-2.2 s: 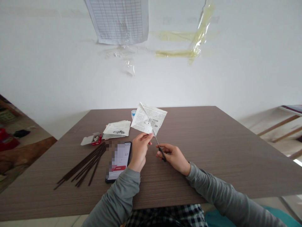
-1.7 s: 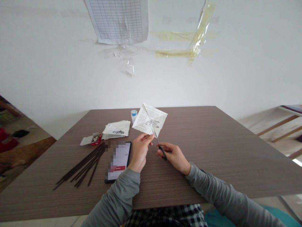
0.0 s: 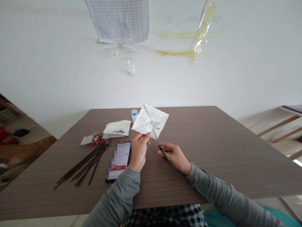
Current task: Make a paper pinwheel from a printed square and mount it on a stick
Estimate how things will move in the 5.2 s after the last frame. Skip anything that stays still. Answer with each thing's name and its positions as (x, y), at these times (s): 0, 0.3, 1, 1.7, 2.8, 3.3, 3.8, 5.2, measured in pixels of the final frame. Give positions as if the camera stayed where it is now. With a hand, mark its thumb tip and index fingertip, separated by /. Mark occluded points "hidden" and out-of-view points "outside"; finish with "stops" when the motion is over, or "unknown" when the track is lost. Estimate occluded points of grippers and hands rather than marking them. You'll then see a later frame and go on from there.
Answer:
printed paper square: (151, 122) (151, 122) (152, 123) (154, 123) (154, 124) (150, 123) (155, 129) (163, 128)
small black scissors: (159, 146) (160, 146) (161, 145) (161, 145) (161, 144) (164, 150) (179, 130) (175, 136)
left hand: (155, 130)/(149, 139) (155, 130)/(149, 140) (157, 131)/(149, 141) (158, 132)/(150, 142) (158, 132)/(151, 141) (155, 130)/(148, 139) (156, 137)/(152, 143) (163, 141)/(160, 141)
right hand: (155, 152)/(154, 149) (155, 153)/(155, 148) (155, 151)/(155, 147) (155, 151)/(156, 147) (155, 151)/(157, 147) (156, 151)/(157, 149) (175, 133)/(176, 128) (169, 136)/(174, 130)

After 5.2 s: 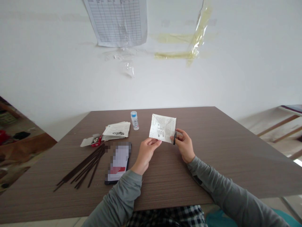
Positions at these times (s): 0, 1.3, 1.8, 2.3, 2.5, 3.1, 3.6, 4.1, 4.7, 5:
printed paper square: (163, 129) (162, 129) (161, 129) (152, 124) (149, 124) stops
small black scissors: (175, 136) (173, 136) (172, 136) (170, 139) (167, 142) (163, 148) stops
left hand: (163, 141)/(160, 141) (164, 141)/(160, 140) (164, 143)/(160, 143) (158, 137)/(153, 140) (155, 134)/(151, 138) (154, 133)/(149, 136) (156, 134)/(151, 136) stops
right hand: (169, 136)/(173, 130) (167, 138)/(171, 132) (166, 138)/(170, 133) (165, 140)/(165, 136) (161, 146)/(162, 142) (157, 153)/(158, 149) stops

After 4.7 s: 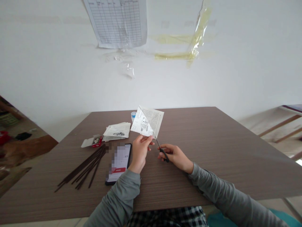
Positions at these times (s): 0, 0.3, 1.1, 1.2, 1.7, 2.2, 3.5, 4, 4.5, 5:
printed paper square: (147, 122) (147, 122) (146, 123) (146, 123) (148, 123) (148, 124) (152, 125) stops

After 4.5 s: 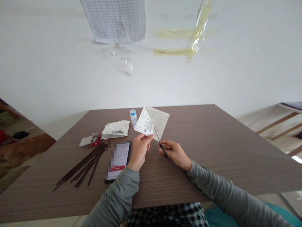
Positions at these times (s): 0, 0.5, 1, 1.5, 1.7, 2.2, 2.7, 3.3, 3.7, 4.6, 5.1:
printed paper square: (152, 122) (152, 123) (152, 123) (146, 127) (146, 132) (158, 138) (161, 143) stops
small black scissors: (161, 145) (161, 145) (161, 145) (163, 150) (167, 145) (176, 136) (170, 141) (167, 142) (167, 142) (162, 139) (160, 140)
left hand: (157, 133)/(152, 139) (157, 133)/(152, 140) (156, 132)/(150, 139) (153, 131)/(148, 139) (151, 134)/(149, 140) (151, 143)/(153, 144) (151, 149)/(149, 140) (153, 147)/(155, 145) (157, 151)/(160, 150) (159, 146)/(162, 144) (156, 147)/(159, 149)
right hand: (154, 150)/(156, 147) (154, 150)/(157, 147) (153, 152)/(156, 148) (156, 152)/(157, 149) (162, 146)/(162, 142) (172, 136)/(172, 132) (171, 142)/(169, 143) (177, 142)/(170, 142) (176, 144)/(174, 147) (170, 141)/(166, 144) (166, 142)/(163, 145)

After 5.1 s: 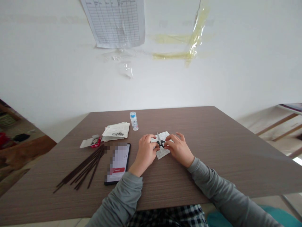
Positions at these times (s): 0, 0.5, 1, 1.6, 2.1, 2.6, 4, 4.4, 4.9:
printed paper square: (162, 144) (162, 144) (162, 144) (162, 144) (162, 144) (161, 145) (157, 156) stops
small black scissors: (160, 142) (141, 137) (132, 136) stops
glue bottle with blue top: (134, 121) (134, 121) (134, 121) (134, 121) (134, 121) (134, 121) (149, 131) stops
left hand: (156, 148)/(159, 150) (134, 141)/(138, 145) (126, 139)/(128, 142) (126, 140)/(127, 142) (129, 132)/(128, 132) (139, 123)/(133, 121) (147, 126)/(152, 119) (146, 127)/(154, 124) (144, 126)/(150, 124)
right hand: (166, 144)/(163, 147) (167, 149)/(160, 144) (166, 150)/(160, 144) (166, 150)/(161, 143) (166, 150)/(161, 143) (166, 150)/(161, 144) (153, 138)/(151, 130) (147, 138)/(147, 133) (149, 136)/(148, 135)

